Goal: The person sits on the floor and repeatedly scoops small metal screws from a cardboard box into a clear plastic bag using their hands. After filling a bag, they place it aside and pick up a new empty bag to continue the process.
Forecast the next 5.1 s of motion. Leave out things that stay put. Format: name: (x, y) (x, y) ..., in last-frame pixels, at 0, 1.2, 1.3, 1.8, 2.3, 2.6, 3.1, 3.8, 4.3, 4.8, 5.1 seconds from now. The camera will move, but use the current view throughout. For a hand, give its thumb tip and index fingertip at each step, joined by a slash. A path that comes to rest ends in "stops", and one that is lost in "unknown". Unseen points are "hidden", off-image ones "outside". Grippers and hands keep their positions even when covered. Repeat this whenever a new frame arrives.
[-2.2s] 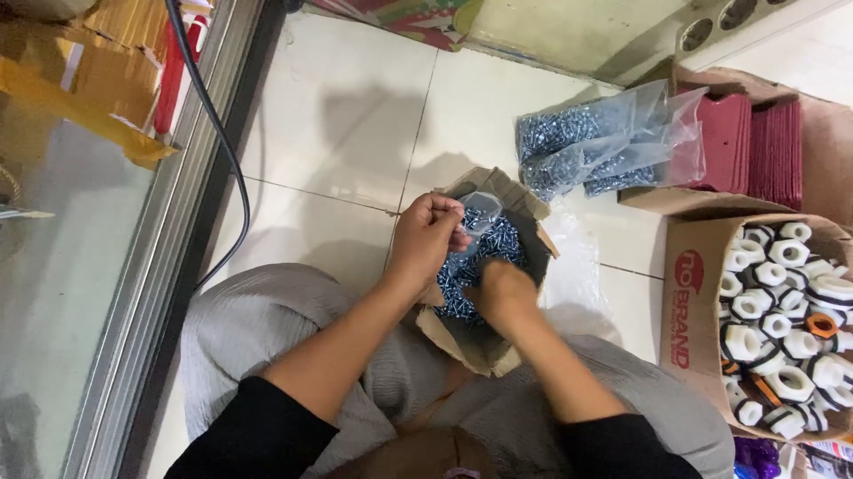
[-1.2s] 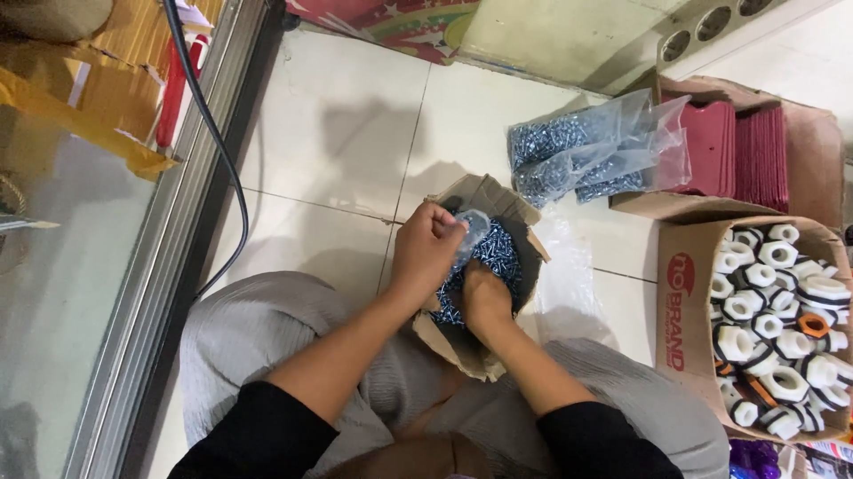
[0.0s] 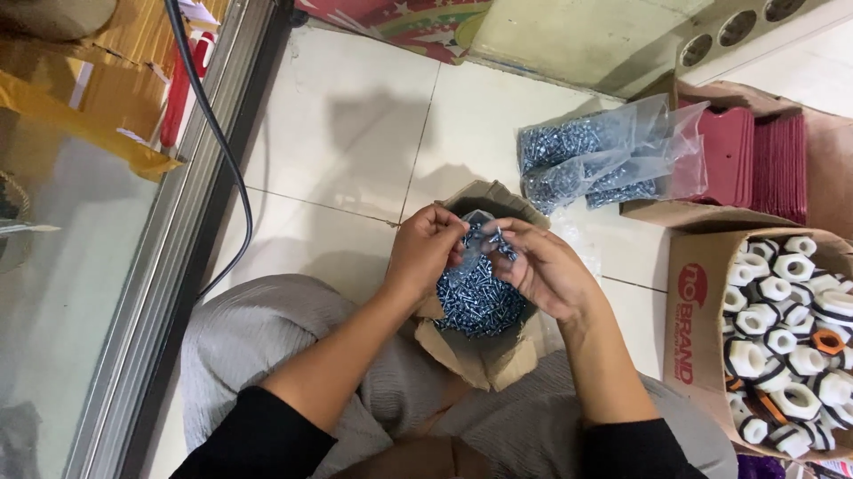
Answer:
handful of metal screws: (501, 245) (506, 232) (508, 232) (516, 233) (509, 229) hidden hidden hidden hidden hidden hidden
handful of metal screws: hidden hidden hidden hidden hidden hidden hidden hidden (504, 276) (504, 250) (504, 230)
right hand: (506, 236)/(485, 226) (488, 232)/(487, 220) (491, 228)/(486, 216) (520, 228)/(506, 196) (491, 232)/(489, 197) (494, 222)/(493, 194) (487, 314)/(489, 310) (476, 308)/(475, 314) (504, 276)/(494, 258) (506, 238)/(492, 221) (500, 227)/(494, 201)

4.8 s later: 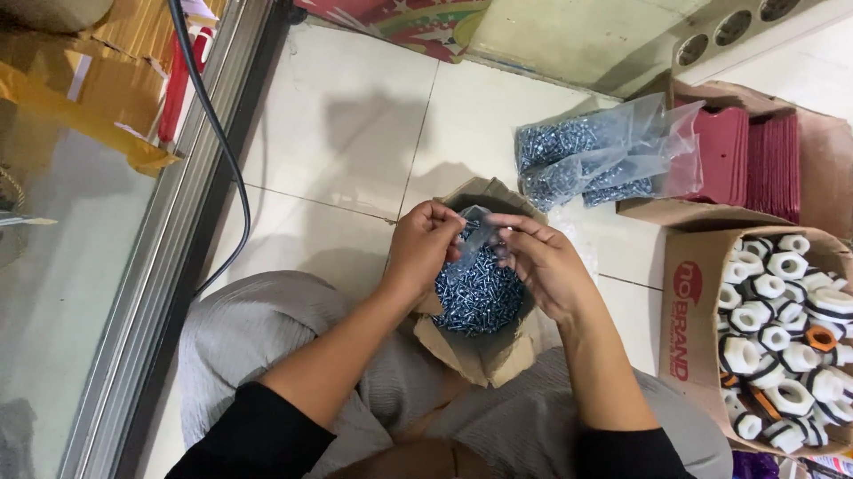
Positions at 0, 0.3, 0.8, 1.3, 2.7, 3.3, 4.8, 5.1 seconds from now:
handful of metal screws: (503, 246) (502, 226) (492, 231) hidden hidden hidden hidden hidden
handful of metal screws: hidden hidden hidden hidden (499, 276) (503, 232) hidden hidden
right hand: (504, 235)/(490, 218) (498, 224)/(492, 198) (488, 234)/(485, 198) (474, 328)/(489, 321) (498, 275)/(488, 265) (499, 232)/(502, 213) (448, 321)/(479, 274) (472, 303)/(474, 300)

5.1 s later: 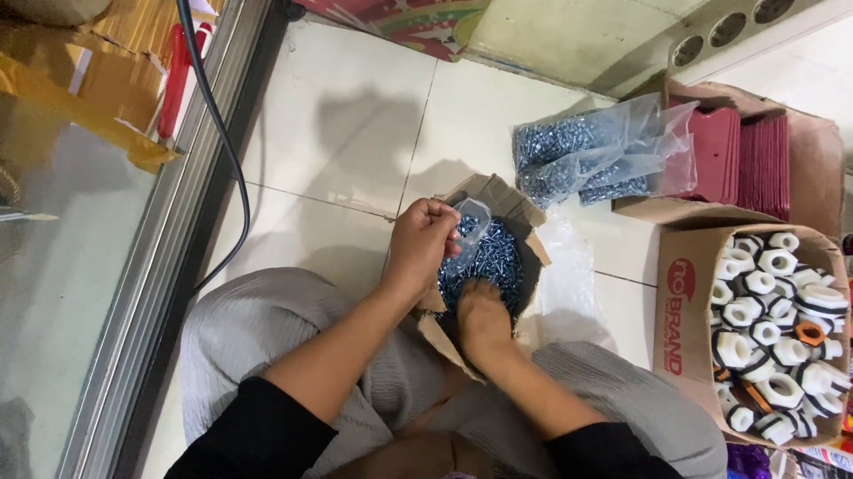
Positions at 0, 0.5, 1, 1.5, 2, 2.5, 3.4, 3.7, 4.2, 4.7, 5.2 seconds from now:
handful of metal screws: hidden hidden hidden hidden hidden (463, 313) (474, 291) (486, 297) (498, 251) (515, 259) (515, 239)
left hand: (455, 216)/(455, 216) (455, 218)/(455, 217) (456, 220)/(456, 217) (455, 218)/(455, 216) (457, 218)/(456, 216) (457, 218)/(457, 218) (455, 218)/(455, 219) (454, 220)/(455, 220) (455, 219)/(455, 220) (469, 263)/(464, 241) (458, 217)/(461, 223)
right hand: (470, 301)/(472, 297) (474, 301)/(474, 296) (449, 325)/(474, 296) (454, 327)/(471, 311) (445, 330)/(455, 305) (457, 298)/(452, 292) (471, 279)/(462, 277) (476, 288)/(468, 290) (495, 224)/(475, 220) (499, 264)/(495, 247) (484, 227)/(488, 223)

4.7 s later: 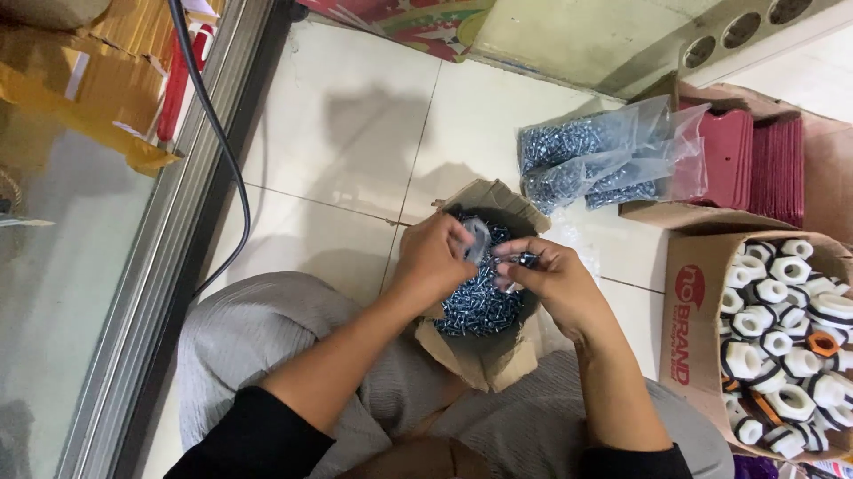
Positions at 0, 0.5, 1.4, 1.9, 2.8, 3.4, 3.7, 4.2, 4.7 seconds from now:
handful of metal screws: (517, 263) (517, 243) (530, 254) (534, 237) (515, 233) (510, 226) (525, 240) (518, 236) hidden
left hand: (471, 268)/(465, 245) (459, 220)/(463, 226) (463, 224)/(465, 230) stops
right hand: (501, 269)/(497, 251) (486, 231)/(490, 227) (529, 237)/(521, 237) (529, 242)/(518, 215) (520, 229)/(509, 205) (513, 228)/(507, 206) (525, 239)/(515, 222) (524, 230)/(515, 216) (509, 227)/(496, 203)

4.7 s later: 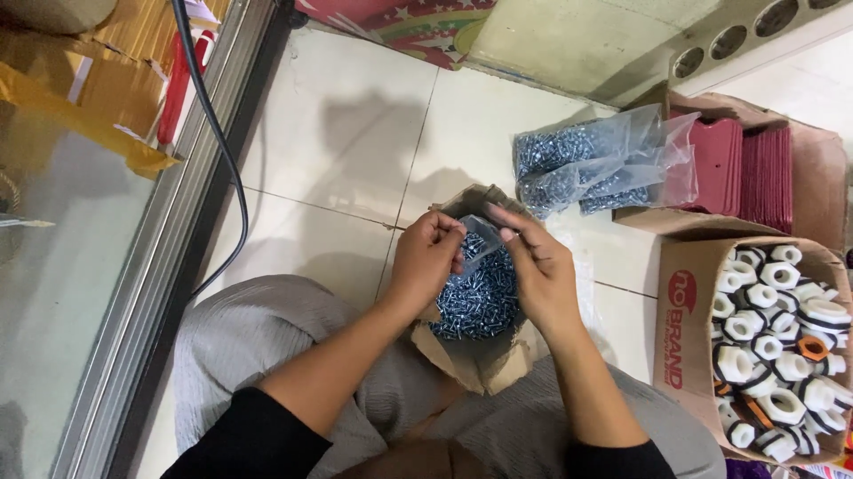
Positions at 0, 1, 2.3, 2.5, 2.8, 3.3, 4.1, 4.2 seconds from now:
handful of metal screws: hidden hidden (473, 317) (481, 316) (505, 296) (506, 283) (499, 258) (508, 260)
right hand: (505, 231)/(492, 208) (450, 325)/(444, 323) (467, 313)/(457, 309) (473, 297)/(462, 301) (496, 276)/(487, 283) (500, 277)/(484, 265) (499, 241)/(487, 240) (503, 246)/(494, 238)

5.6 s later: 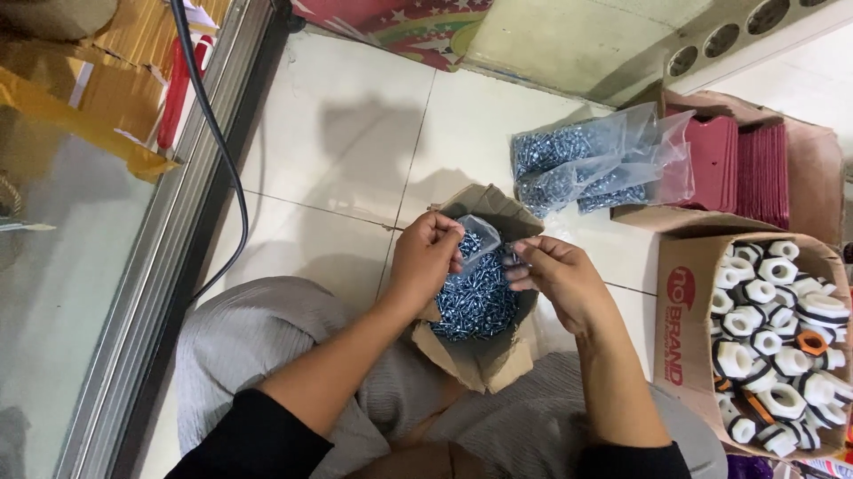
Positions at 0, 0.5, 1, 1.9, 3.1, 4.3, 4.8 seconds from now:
handful of metal screws: (517, 259) (522, 241) (526, 245) (502, 236) hidden hidden hidden
handful of metal screws: hidden hidden hidden hidden hidden (470, 312) (502, 291)
right hand: (519, 247)/(510, 249) (502, 231)/(499, 230) (528, 246)/(511, 220) (489, 234)/(484, 218) (455, 326)/(453, 322) (459, 315)/(450, 308) (497, 289)/(482, 287)

